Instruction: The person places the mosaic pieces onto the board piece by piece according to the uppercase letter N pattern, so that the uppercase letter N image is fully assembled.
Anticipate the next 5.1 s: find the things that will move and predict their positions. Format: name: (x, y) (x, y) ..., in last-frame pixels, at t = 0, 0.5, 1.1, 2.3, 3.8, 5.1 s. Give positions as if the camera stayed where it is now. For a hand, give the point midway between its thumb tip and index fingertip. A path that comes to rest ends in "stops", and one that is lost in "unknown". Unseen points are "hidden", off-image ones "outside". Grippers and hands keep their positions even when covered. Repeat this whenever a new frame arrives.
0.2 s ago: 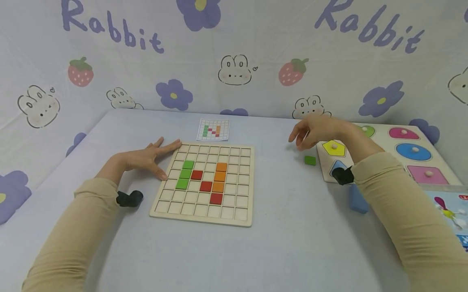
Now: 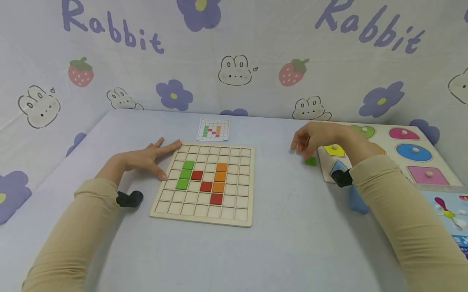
green square mosaic tile: (311, 161) (310, 161) (309, 160) (245, 158) (176, 179) (177, 195)
right hand: (297, 153) (306, 159) (308, 160) (247, 157) (187, 174) (188, 188)

